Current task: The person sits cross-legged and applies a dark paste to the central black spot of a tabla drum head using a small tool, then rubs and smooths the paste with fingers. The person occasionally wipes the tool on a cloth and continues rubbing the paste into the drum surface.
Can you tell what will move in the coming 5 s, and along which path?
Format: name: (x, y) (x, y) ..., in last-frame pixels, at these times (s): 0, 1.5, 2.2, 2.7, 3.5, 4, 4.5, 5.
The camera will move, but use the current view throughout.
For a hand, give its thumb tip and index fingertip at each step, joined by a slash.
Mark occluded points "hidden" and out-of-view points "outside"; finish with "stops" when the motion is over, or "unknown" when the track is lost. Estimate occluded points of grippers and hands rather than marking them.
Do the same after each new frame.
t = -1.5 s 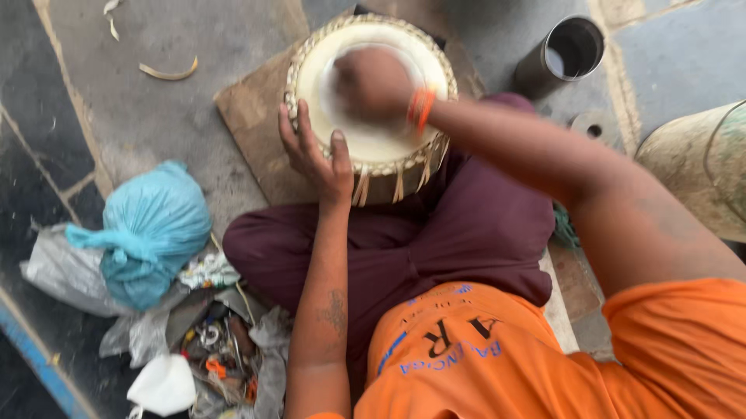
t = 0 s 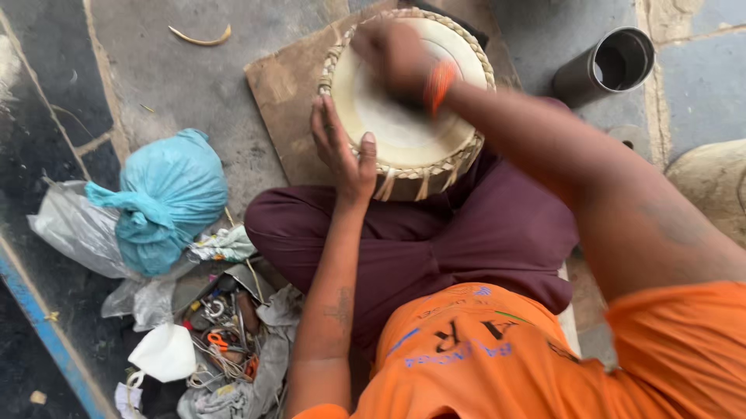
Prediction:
tabla drum with cream lacing: (406, 95) (407, 121) (406, 110) (395, 104) (394, 90) (390, 101) (404, 85) (396, 60)
left hand: (363, 139)/(322, 105) (372, 152)/(326, 116) (363, 150)/(317, 120) (359, 142)/(313, 114) (355, 139)/(313, 108) (355, 129)/(310, 97) (359, 111)/(317, 74) (365, 96)/(316, 63)
right hand: (355, 44)/(369, 53) (372, 74)/(377, 58) (343, 83)/(346, 75) (349, 58)/(360, 56) (406, 67)/(417, 62) (377, 53)/(388, 57) (356, 27)/(367, 32) (347, 54)/(348, 46)

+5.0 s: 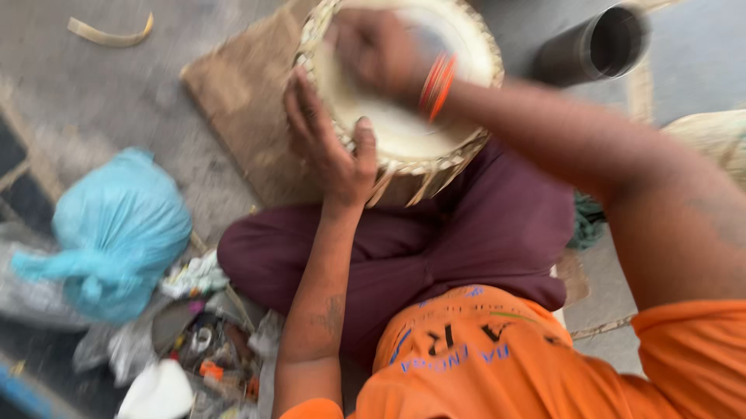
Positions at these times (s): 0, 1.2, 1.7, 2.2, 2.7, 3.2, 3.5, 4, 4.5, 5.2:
tabla drum with cream lacing: (399, 81) (394, 147) (381, 147) (400, 122) (396, 115) (392, 124) (391, 129) stops
left hand: (362, 127)/(299, 89) (337, 208)/(288, 168) (327, 214)/(285, 182) (354, 168)/(310, 135) (355, 153)/(315, 117) (379, 85)/(357, 63) (393, 100)/(368, 59) (429, 131)/(423, 40) (425, 134)/(422, 36) (461, 159)/(452, 47)
right hand: (334, 57)/(334, 43) (378, 81)/(403, 86) (553, 46)/(537, 82) (486, 97)/(473, 62) (475, 103)/(466, 76) (476, 101)/(466, 68) (474, 106)/(464, 75) (472, 110)/(463, 80) (475, 108)/(462, 80) (469, 114)/(457, 82)

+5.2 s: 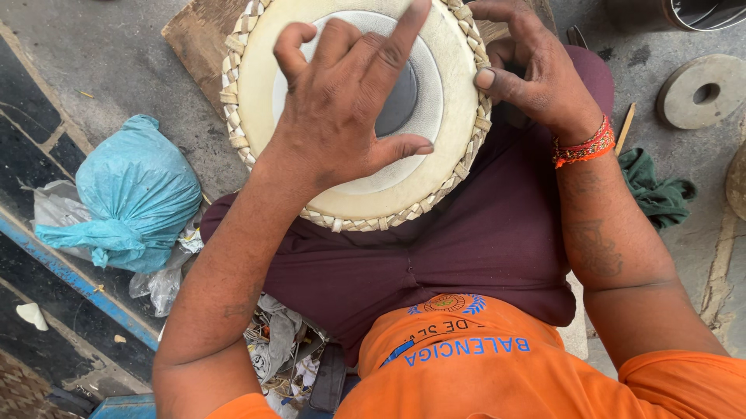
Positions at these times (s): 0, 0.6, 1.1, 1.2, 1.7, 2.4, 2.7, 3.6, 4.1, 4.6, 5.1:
tabla drum with cream lacing: (357, 99) (346, 100) (337, 95) (336, 90) (347, 81) (330, 205) (341, 140) (320, 133) (298, 102) (309, 113) (278, 126)
left hand: (431, 167)/(419, 4) (416, 207)/(357, 108) (371, 200)/(250, 181) (398, 225)/(302, 191) (387, 240)/(289, 210) (318, 181)/(319, 168) (322, 110)/(321, 88) outside outside (272, 8)/(266, 5) outside
right hand: (473, 80)/(472, 15) (455, 82)/(452, 10) (445, 75)/(439, 1) (444, 67)/outside (462, 47)/outside (385, 260)/(367, 181) (402, 175)/(394, 124) (389, 124)/(376, 47) (378, 85)/(364, 12) (382, 109)/(366, 41) (359, 114)/(344, 44)

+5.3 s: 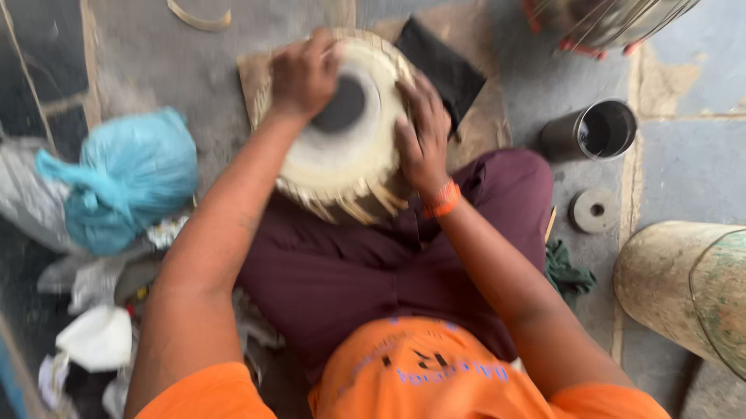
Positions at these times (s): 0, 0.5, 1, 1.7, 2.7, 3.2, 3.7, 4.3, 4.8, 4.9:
tabla drum with cream lacing: (344, 122) (351, 111) (365, 126) (417, 113) stops
black rubber paste sheet: (443, 68) (443, 68) (443, 68) (443, 68) (443, 68) (456, 67) (456, 55) stops
thin curved metal strip: (460, 95) (460, 95) (460, 95) (454, 95) (522, 88) (583, 81) stops
left hand: (336, 48)/(325, 53) (345, 24)/(347, 11) (339, 25)/(331, 22) (407, 100)/(397, 99) (417, 92)/(401, 95) (393, 74)/(379, 79) (386, 82)/(372, 92) (409, 63)/(390, 83) (384, 46)/(370, 64) (403, 65)/(391, 75)
right hand: (401, 113)/(405, 72) (375, 118)/(395, 64) (375, 121)/(395, 65) (454, 105)/(467, 94) (492, 92)/(506, 72) (467, 90)/(467, 86) (502, 65)/(498, 72) (565, 134)/(565, 140) (550, 83)/(554, 84) (503, 63)/(507, 62)

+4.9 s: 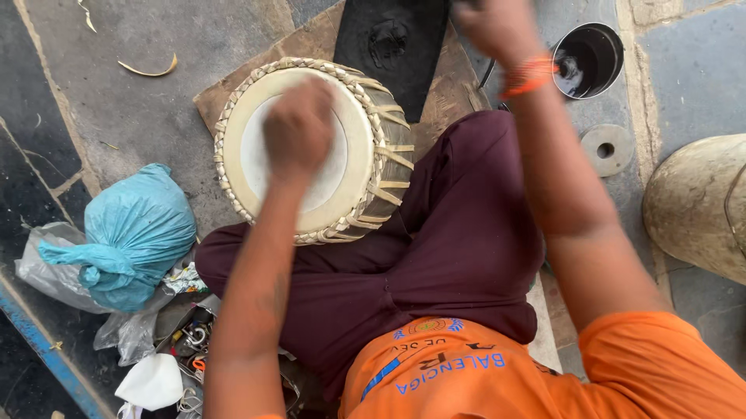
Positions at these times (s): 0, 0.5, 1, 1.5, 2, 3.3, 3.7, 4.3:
left hand: (319, 81)/(314, 92) (297, 91)/(293, 114) (347, 77)/(339, 86) (297, 69)/(295, 76) (331, 77)/(323, 87) (335, 113)/(327, 115) (321, 99)/(314, 110) (341, 99)/(331, 103)
right hand: (458, 5)/(465, 1) (402, 67)/(390, 26) (404, 50)/(393, 12) (410, 66)/(404, 22) (415, 64)/(410, 17) (410, 64)/(402, 26) stops

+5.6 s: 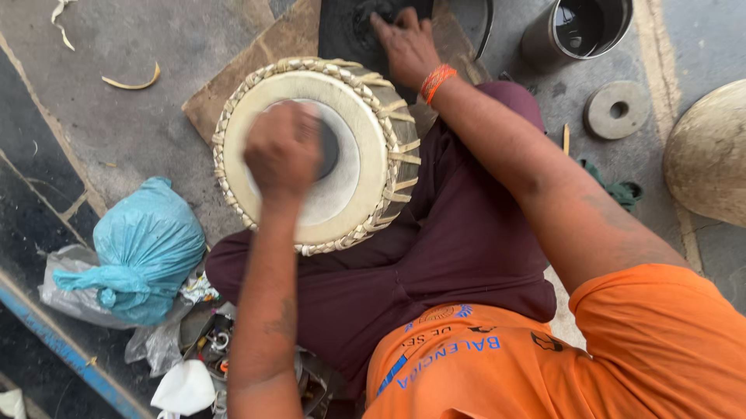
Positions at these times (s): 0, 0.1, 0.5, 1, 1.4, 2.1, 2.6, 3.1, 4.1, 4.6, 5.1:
dark polishing stone: hidden hidden hidden hidden hidden hidden (210, 161) (221, 146) hidden hidden hidden
left hand: (305, 101)/(293, 115) (317, 113)/(309, 121) (288, 98)/(285, 116) (271, 85)/(269, 98) (287, 90)/(284, 101) (271, 79)/(266, 87) (160, 116)/(172, 124) (225, 144)/(208, 142) (203, 134)/(196, 129) (244, 251)/(242, 238) (349, 198)/(265, 170)
right hand: (385, 50)/(368, 17) (382, 47)/(364, 12) (386, 50)/(368, 15) (389, 53)/(369, 16) (388, 54)/(373, 35) (384, 50)/(373, 35) (395, 49)/(376, 27) (401, 66)/(387, 50) (403, 54)/(382, 38) (394, 48)/(377, 21) (400, 81)/(408, 16)

